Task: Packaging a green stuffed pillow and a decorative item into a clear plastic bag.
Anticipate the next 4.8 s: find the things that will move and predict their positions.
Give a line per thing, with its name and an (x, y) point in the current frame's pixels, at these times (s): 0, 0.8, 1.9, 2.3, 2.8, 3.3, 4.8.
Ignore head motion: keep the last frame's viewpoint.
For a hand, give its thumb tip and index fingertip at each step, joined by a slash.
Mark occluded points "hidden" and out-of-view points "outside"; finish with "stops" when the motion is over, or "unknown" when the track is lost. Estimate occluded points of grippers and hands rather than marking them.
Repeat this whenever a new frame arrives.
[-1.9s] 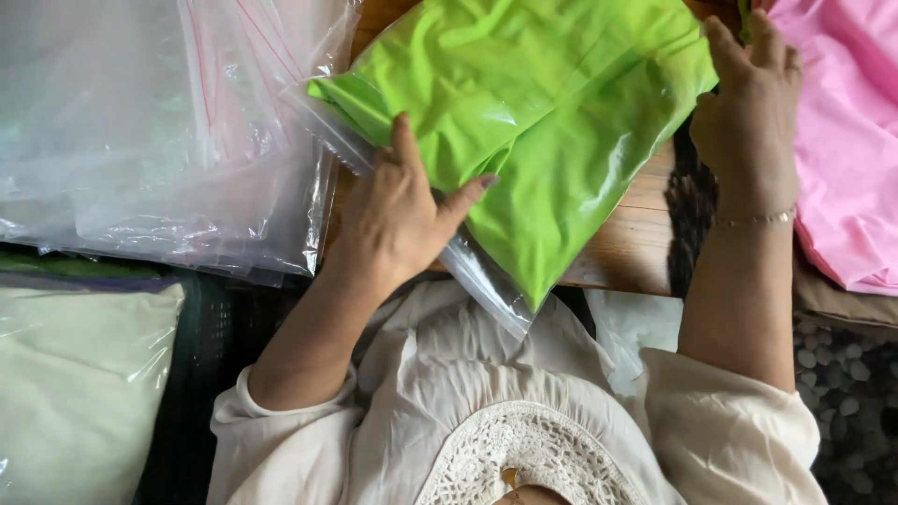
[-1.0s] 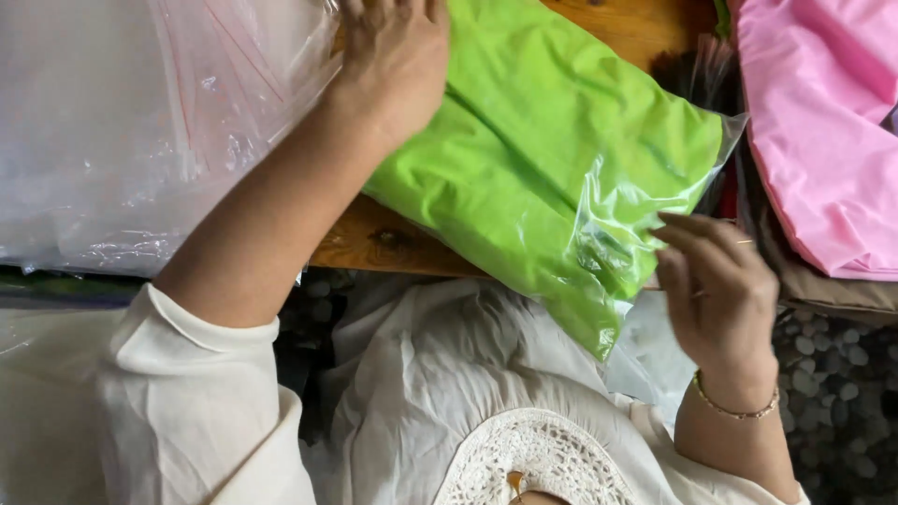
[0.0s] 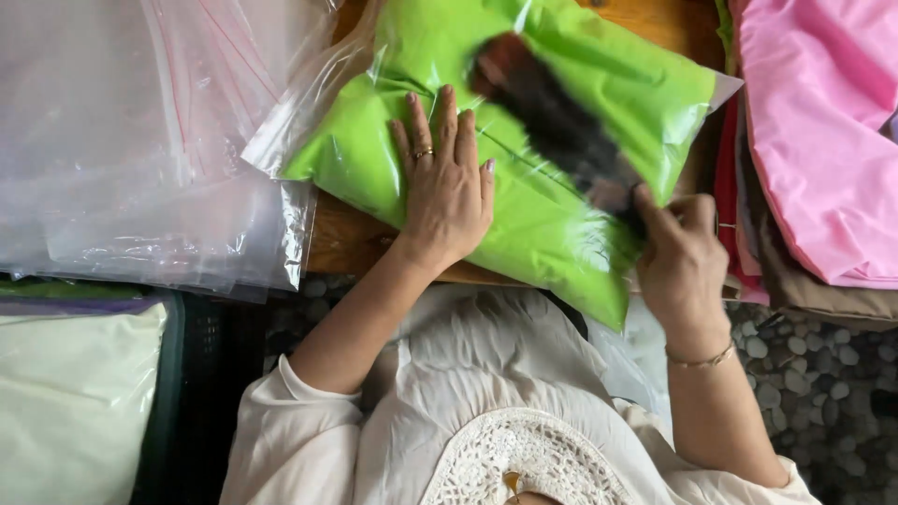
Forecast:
green pillow in clear plastic bag: (512, 140) (493, 108) (532, 129) (531, 129) (521, 117) (524, 123) (528, 124)
dark feather duster: (561, 126) (393, 139) (599, 73) (512, 145) (737, 26) (724, 2) (757, 25)
left hand: (495, 162)/(471, 111) (499, 217)/(438, 106) (551, 234)/(494, 151) (523, 171)/(481, 84) (520, 184)/(491, 111) (522, 184)/(498, 106) (489, 101)/(451, 60)
right hand: (666, 232)/(641, 192) (551, 217)/(527, 190) (674, 191)/(682, 148) (593, 241)/(566, 198) (706, 220)/(697, 169) (703, 178)/(692, 135) (733, 122)/(749, 135)

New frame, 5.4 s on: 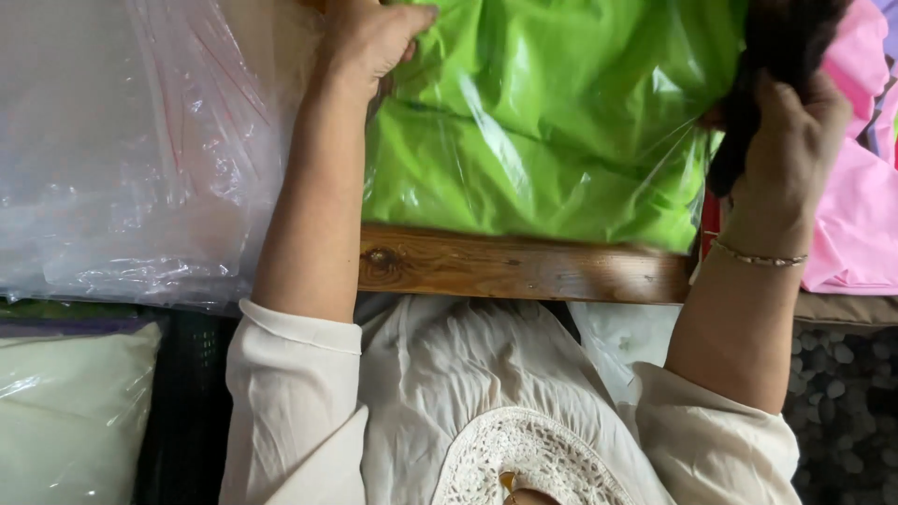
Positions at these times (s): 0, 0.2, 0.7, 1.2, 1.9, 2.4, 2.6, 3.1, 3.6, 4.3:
green pillow in clear plastic bag: (547, 105) (617, 36) (534, 131) (508, 108) (508, 108) (485, 131) (474, 149) (551, 174) (504, 152) (504, 152)
dark feather duster: (786, 49) (848, 128) (735, 99) (672, 102) (536, 104) (680, 104) stops
left hand: (434, 26)/outside (392, 31)/outside (394, 111)/(408, 44) (497, 132)/(456, 61) (537, 157)/(484, 79) (404, 166)/(489, 139) (488, 195)/(456, 69) (486, 141)/(507, 138) (540, 121)/(511, 43) (533, 112)/(511, 40)
right hand: (760, 76)/(756, 66) (836, 136)/(832, 144) (745, 211)/(756, 158) (687, 200)/(678, 159) (640, 186)/(616, 149) (720, 156)/(723, 137) (625, 160)/(654, 128) (685, 225)/(711, 247) (570, 130)/(600, 62) (567, 165)/(610, 78)

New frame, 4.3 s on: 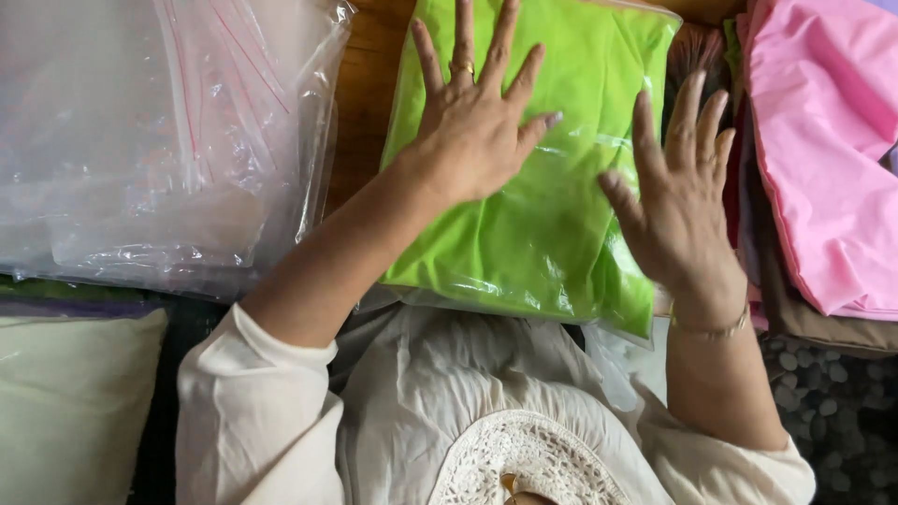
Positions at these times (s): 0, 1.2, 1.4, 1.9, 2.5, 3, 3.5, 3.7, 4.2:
green pillow in clear plastic bag: (526, 161) (526, 161) (526, 161) (526, 161) (526, 161) (526, 161) (537, 136) (531, 154) (510, 161)
left hand: (563, 120)/(543, 44) (556, 159)/(557, 94) (539, 157)/(539, 94) (537, 165)/(537, 100) (511, 136)/(483, 70) (502, 197)/(474, 125) (460, 138)/(384, 103) (453, 145)/(428, 142) (463, 145)/(371, 94)
right hand: (596, 176)/(645, 90) (569, 182)/(581, 119) (615, 144)/(630, 99) (612, 40)/(629, 8) (645, 138)/(683, 106) (632, 261)/(659, 210) (644, 235)/(640, 237) (630, 251)/(639, 220) (654, 228)/(689, 204)

